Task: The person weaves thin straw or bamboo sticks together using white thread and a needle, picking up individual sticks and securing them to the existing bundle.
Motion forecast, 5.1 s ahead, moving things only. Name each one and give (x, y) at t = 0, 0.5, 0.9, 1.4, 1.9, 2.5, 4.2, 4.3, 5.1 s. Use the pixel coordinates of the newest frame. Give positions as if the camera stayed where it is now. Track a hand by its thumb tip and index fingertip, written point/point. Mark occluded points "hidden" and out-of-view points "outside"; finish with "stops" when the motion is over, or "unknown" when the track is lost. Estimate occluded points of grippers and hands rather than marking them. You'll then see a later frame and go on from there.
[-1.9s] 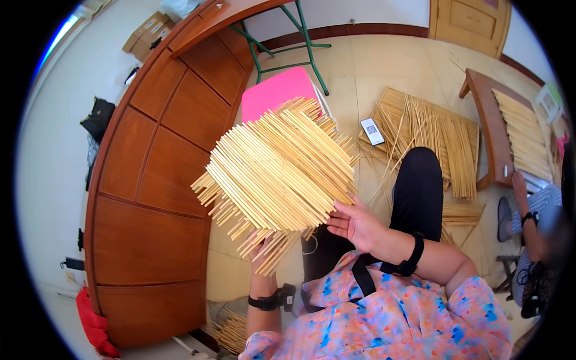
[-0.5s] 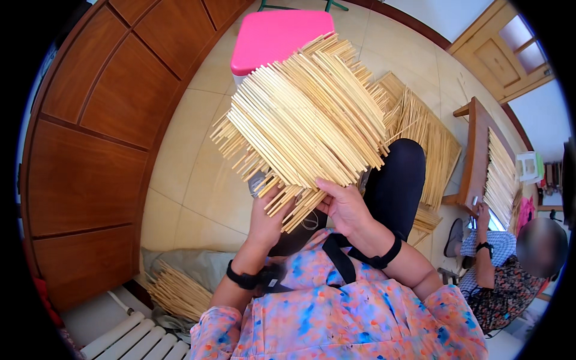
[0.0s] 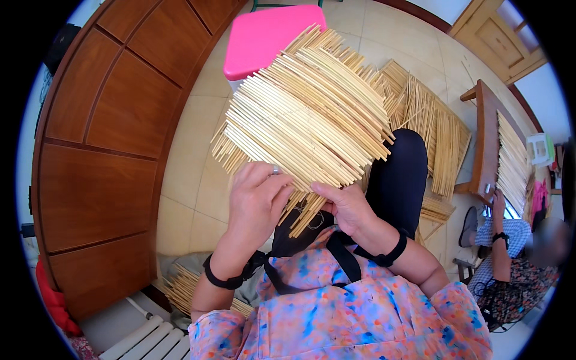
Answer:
woven straw stick mat: (306, 121) (311, 121) (316, 118) (305, 124) (311, 122) (309, 121) (261, 32) (265, 30) (319, 24)
needle with white thread: (292, 184) (305, 184) (286, 125) (230, 66) (185, 24) (300, 172) outside outside outside
left hand: (286, 188)/(286, 179) (304, 182)/(303, 180) (287, 119)/(291, 126) unknown
right hand: (313, 184)/(312, 172) (310, 189)/(311, 175) (311, 190)/(312, 171) (313, 192)/(311, 176) (314, 187)/(313, 174) (317, 191)/(313, 175) outside outside (395, 9)/outside

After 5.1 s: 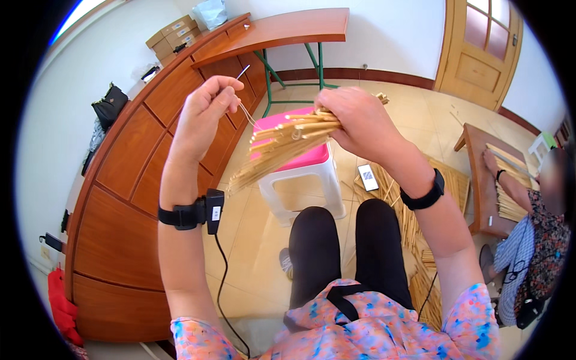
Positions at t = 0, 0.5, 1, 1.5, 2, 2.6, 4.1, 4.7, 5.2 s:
woven straw stick mat: (292, 144) (326, 149) (329, 131) (307, 207) (323, 221) (328, 224) (336, 216) (316, 222) (316, 220)
needle with white thread: (240, 79) (235, 117) (203, 22) (285, 68) hidden hidden (355, 200) (334, 185) (318, 170)
left hand: (233, 91)/(240, 91) (221, 112)/(228, 107) (191, 20)/(202, 13) (292, 43)/(299, 33) (349, 240)/(362, 216) (372, 274)/(380, 238) (343, 200)/(341, 188) (349, 197)/(343, 195) (333, 182)/(326, 181)
right hand: (332, 120)/(330, 112) (384, 124)/(380, 107) (396, 91)/(393, 80) (370, 174)/(364, 161) (366, 194)/(361, 189) (374, 199)/(365, 193) (354, 201)/(357, 193) stops

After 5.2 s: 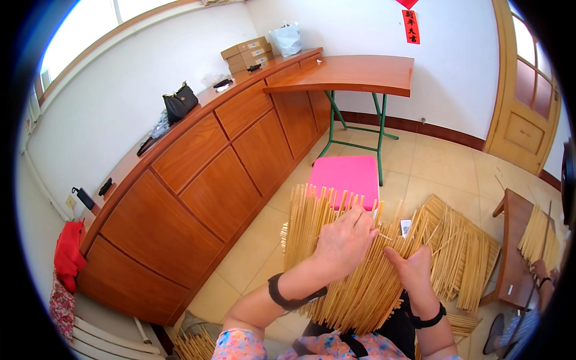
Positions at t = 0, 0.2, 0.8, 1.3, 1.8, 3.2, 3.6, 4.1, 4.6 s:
woven straw stick mat: (349, 261) (345, 257) (349, 255) (348, 258) (346, 256) (360, 258) (362, 257) (361, 258) (361, 245)
needle with white thread: (362, 218) (389, 250) hidden hidden (366, 212) hidden hidden (373, 239) (379, 245)
left hand: (373, 231)/(367, 229) (385, 257)/(381, 253) (384, 247)/(387, 236) (390, 244)/(391, 235) (361, 233)/(371, 218) (368, 241)/(373, 238) (371, 243)/(377, 240) (358, 240)/(363, 238) (259, 148)/(265, 137)
right hand: (389, 249)/(393, 243) (388, 249)/(392, 244) (394, 242)/(399, 232) (394, 245)/(398, 235) (378, 246)/(383, 237) (375, 253)/(383, 248) (373, 255)/(382, 245) (376, 254)/(385, 244) (396, 251)/(403, 241)

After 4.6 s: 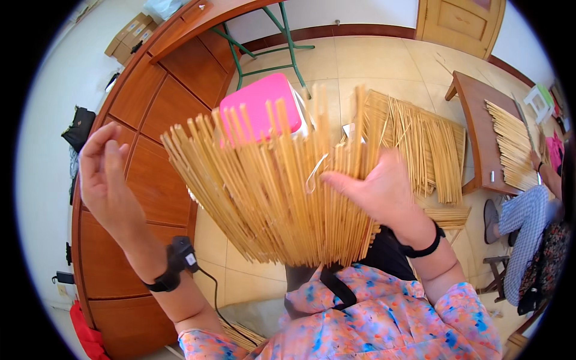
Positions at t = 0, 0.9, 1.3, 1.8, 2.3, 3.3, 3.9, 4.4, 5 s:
woven straw stick mat: (279, 184) (294, 227) (303, 232) (305, 231) (309, 224) (304, 226) (305, 226) (306, 230) (258, 185)
needle with white thread: (301, 177) (318, 189) (329, 184) (326, 173) (260, 262) (287, 197) (282, 207) (304, 219) (107, 266)
left hand: (106, 143)/(111, 125) (191, 190)/(196, 173) (306, 175)/(311, 162) (328, 148)/(324, 158) (260, 261)/(255, 262) (274, 182)/(274, 183) (264, 192)/(262, 191) (300, 239)/(297, 237) (51, 289)/(53, 279)
right hand: (328, 177)/(336, 160) (341, 256)/(328, 251) (338, 276)/(324, 268) (335, 283)/(321, 274) (339, 277)/(328, 269) (342, 270)/(332, 265) (339, 268)/(330, 263) (339, 269)/(329, 263) (321, 187)/(316, 169)

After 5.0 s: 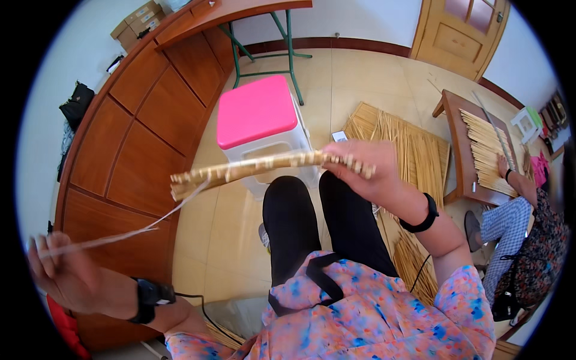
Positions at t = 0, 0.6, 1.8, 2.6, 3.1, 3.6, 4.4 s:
woven straw stick mat: (270, 166) (277, 122) (293, 199) (292, 181) stops
needle with white thread: (99, 241) (95, 274) (317, 166) (316, 161) (316, 162) (311, 162) (319, 163)
right hand: (326, 173)/(325, 156) (357, 117)/(352, 90) (321, 168)/(325, 165) (326, 164)/(328, 160) stops

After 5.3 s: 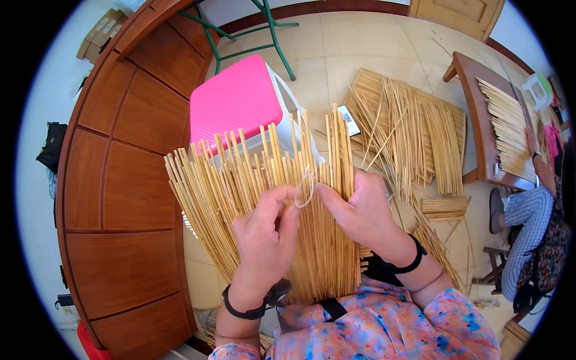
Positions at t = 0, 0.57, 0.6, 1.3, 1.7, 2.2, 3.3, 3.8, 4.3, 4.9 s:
woven straw stick mat: (275, 207) (278, 206) (276, 207) (279, 206) (275, 209) (276, 208) (294, 211) stops
needle with white thread: (300, 191) (279, 199) (282, 195) (295, 172) (313, 163) (280, 187) (303, 214) (316, 218) (325, 221) (247, 223)
left hand: (290, 204)/(290, 195) (256, 207)/(256, 202) (266, 201)/(265, 196) (282, 187)/(284, 180) (294, 184)/(298, 180) (265, 191)/(263, 186) (293, 208)/(292, 202) (310, 218)/(308, 215) (321, 218)/(319, 215) (228, 202)/(231, 203)
right hand: (319, 188)/(322, 174) (320, 188)/(324, 176) (320, 189)/(325, 177) (318, 188)/(325, 177) (313, 195)/(319, 185) (320, 187)/(323, 174) (344, 185)/(351, 168) (359, 211)/(356, 206) (358, 206)/(351, 203) (381, 166)/(391, 146)

